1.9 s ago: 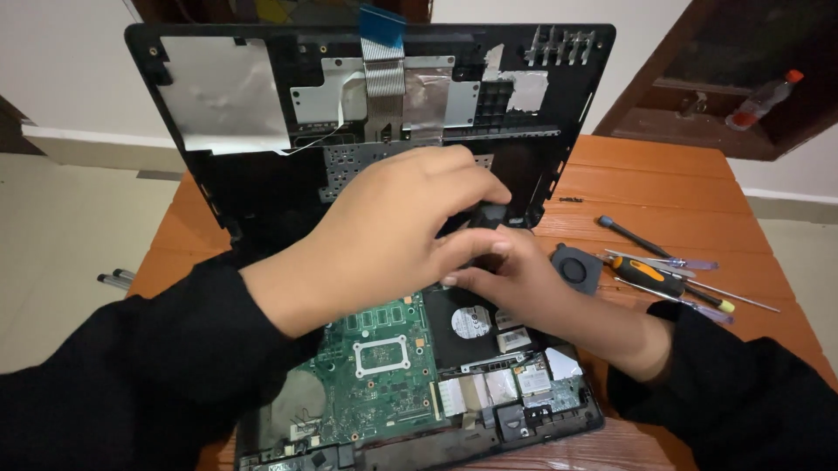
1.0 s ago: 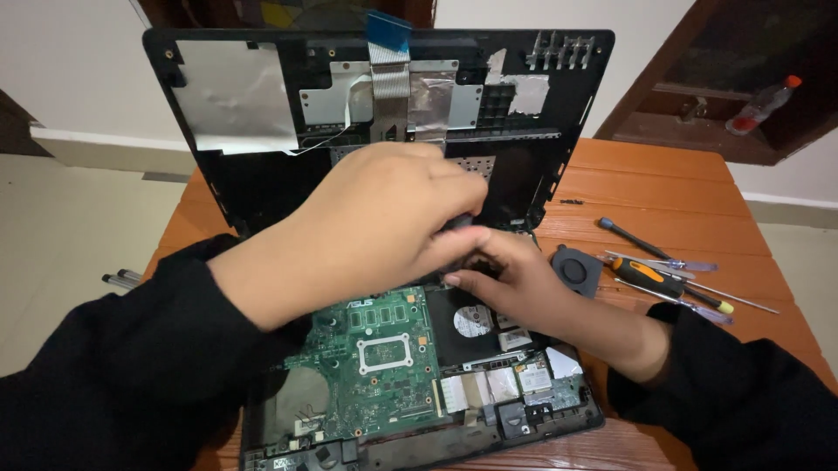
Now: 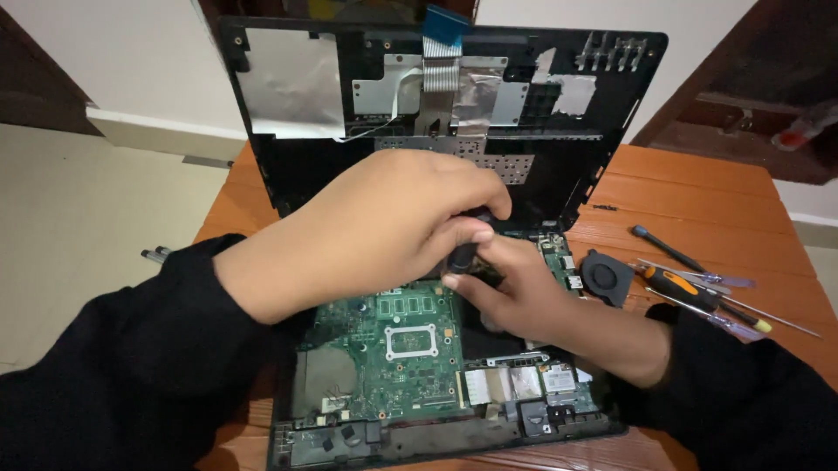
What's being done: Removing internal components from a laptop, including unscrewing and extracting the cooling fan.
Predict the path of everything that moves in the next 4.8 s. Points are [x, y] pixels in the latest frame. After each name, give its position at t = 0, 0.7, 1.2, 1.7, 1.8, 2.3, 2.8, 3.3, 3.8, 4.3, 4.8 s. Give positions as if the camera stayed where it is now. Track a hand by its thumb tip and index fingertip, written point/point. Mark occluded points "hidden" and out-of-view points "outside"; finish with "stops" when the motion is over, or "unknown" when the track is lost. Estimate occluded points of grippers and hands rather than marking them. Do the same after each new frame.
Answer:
black-handled screwdriver: [465, 251] [464, 243] [467, 242] [482, 243] [482, 237] [487, 259] [461, 266] [467, 267] [461, 260] [452, 263] [453, 267]
left hand: [479, 229]/[489, 224] [498, 232]/[479, 220] [471, 217]/[501, 201] [501, 252]/[504, 228] [495, 243]/[484, 221] [491, 243]/[489, 240] [474, 258]/[478, 279] [484, 269]/[496, 251] [473, 248]/[495, 236] [479, 253]/[504, 245] [486, 272]/[502, 249]
right hand: [449, 278]/[445, 263] [436, 280]/[427, 245] [458, 273]/[442, 255] [444, 281]/[454, 270] [443, 285]/[465, 270] [446, 293]/[458, 271] [531, 340]/[520, 310] [544, 373]/[518, 332] [515, 362]/[500, 339] [506, 358]/[489, 343] [503, 358]/[486, 345]

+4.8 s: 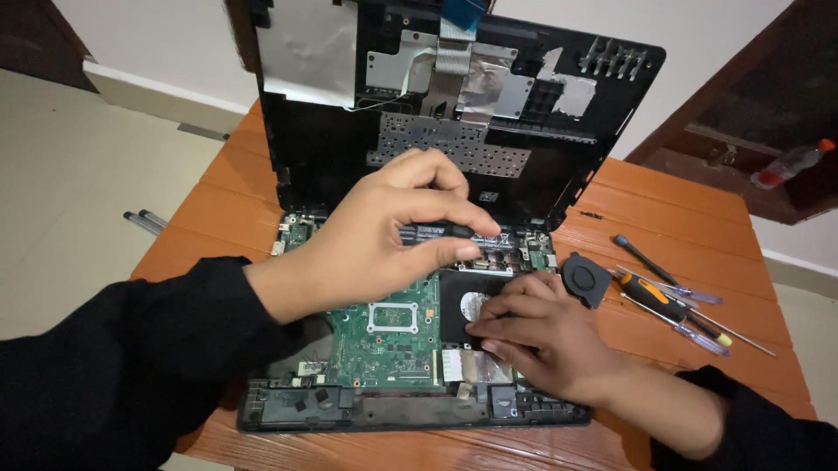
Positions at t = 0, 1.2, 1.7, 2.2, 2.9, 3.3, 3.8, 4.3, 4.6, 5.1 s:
black-handled screwdriver: [448, 243] [434, 234] [438, 235] [435, 234] [441, 239] [446, 247] [442, 238] [429, 262] [428, 262] [433, 273]
left hand: [478, 250]/[496, 231] [449, 219]/[479, 195] [450, 226]/[478, 200] [449, 222]/[474, 201] [459, 228]/[488, 208] [465, 238]/[496, 223] [454, 225]/[481, 209] [427, 247]/[455, 228] [427, 251]/[456, 228] [448, 284]/[468, 254]

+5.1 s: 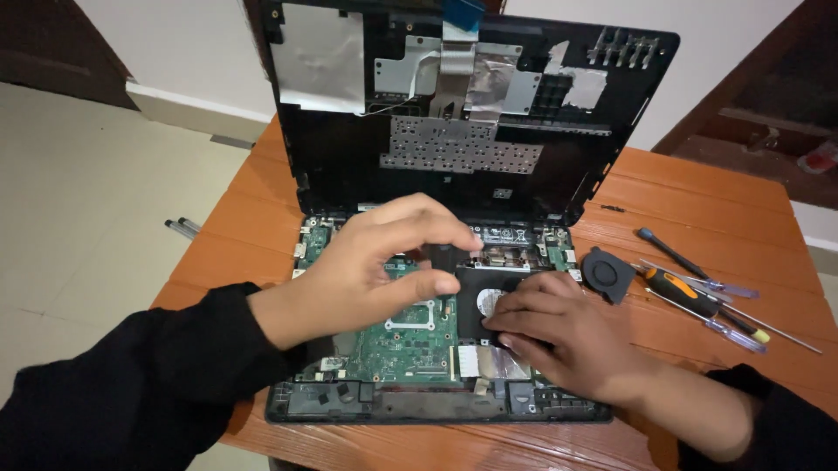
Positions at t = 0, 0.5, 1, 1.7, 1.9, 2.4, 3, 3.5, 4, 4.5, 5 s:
black-handled screwdriver: [443, 272] [394, 263] [387, 262] [383, 258] [395, 269] [412, 287] [423, 295] [418, 296] [412, 285] [398, 293] [414, 287]
left hand: [457, 283]/[477, 252] [399, 245]/[440, 219] [388, 250]/[437, 214] [385, 249]/[417, 208] [392, 261]/[398, 230] [420, 288]/[434, 265] [431, 321]/[449, 265] [414, 286]/[445, 270] [405, 280]/[400, 260] [402, 285]/[391, 263] [412, 274]/[434, 250]

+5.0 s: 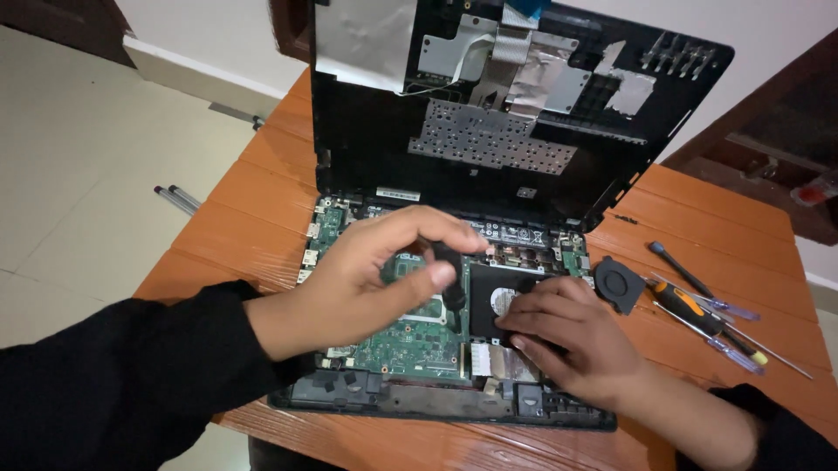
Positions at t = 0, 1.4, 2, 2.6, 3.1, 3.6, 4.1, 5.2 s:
left hand: [450, 269]/[475, 247] [460, 291]/[450, 233] [447, 259]/[452, 223] [446, 258]/[461, 223] [448, 260]/[470, 220] [441, 262]/[455, 234] [443, 269]/[458, 223] [458, 295]/[457, 245]

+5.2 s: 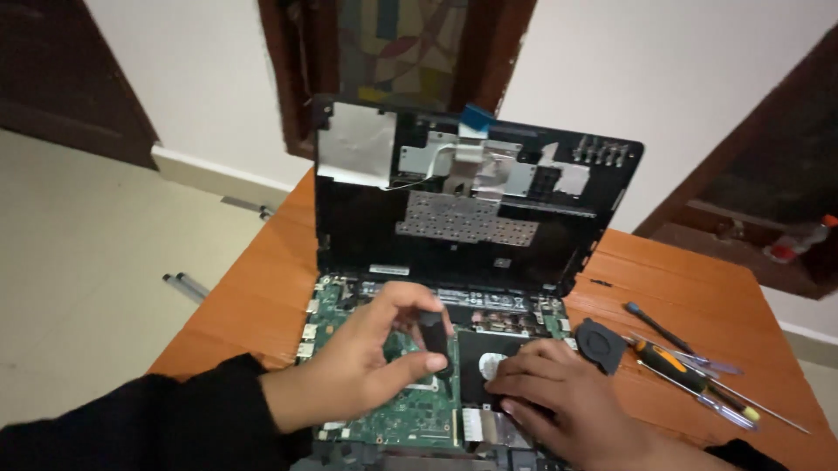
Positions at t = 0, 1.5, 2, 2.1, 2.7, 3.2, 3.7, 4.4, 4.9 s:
black-handled screwdriver: [435, 343] [424, 341] [424, 344] [426, 347] [422, 343] [416, 341] [424, 339] [371, 261] [368, 265]
left hand: [443, 356]/[439, 310] [430, 356]/[453, 310] [432, 361]/[454, 318] [433, 359]/[456, 319] [417, 345]/[455, 314] [420, 325]/[437, 274] [366, 409]/[374, 337] [325, 449]/[315, 428] [328, 453]/[317, 423]
right hand: [502, 400]/[485, 388] [505, 403]/[487, 389] [506, 402]/[488, 389] [507, 401]/[488, 389] [508, 403]/[489, 391] [503, 398]/[488, 378] [421, 351]/[423, 272] [371, 262]/[364, 220] [370, 272]/[361, 234]

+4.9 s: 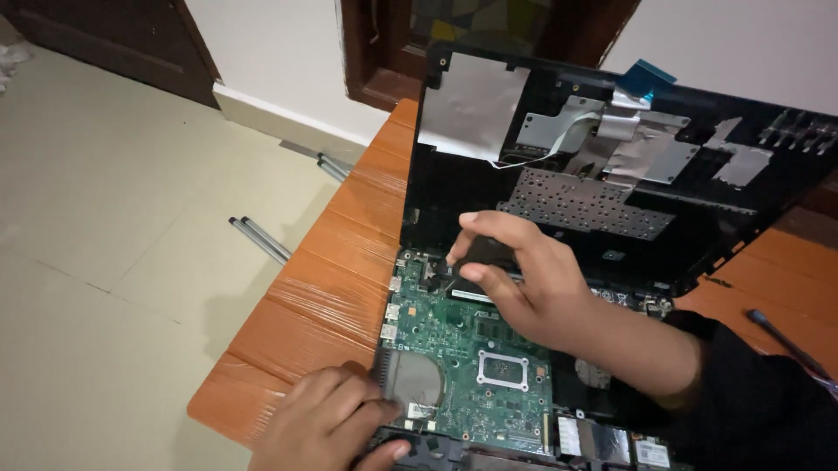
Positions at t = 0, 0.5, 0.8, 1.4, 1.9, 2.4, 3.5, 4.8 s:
black-handled screwdriver: [471, 259] [472, 261] [470, 258] [467, 262] [458, 249] [482, 252] [577, 279] [547, 292]
left hand: [408, 442]/[395, 406] [409, 440]/[395, 407] [409, 439]/[394, 408] [408, 442]/[393, 408] [406, 440]/[395, 410] [406, 441]/[396, 409] [397, 435]/[393, 418] [391, 427]/[391, 417]
right hand: [472, 266]/[466, 222] [472, 268]/[466, 224] [469, 263]/[466, 222] [466, 274]/[462, 238] [470, 225]/[446, 199] [458, 265]/[489, 251] [561, 282]/[571, 238] [547, 286]/[551, 256]

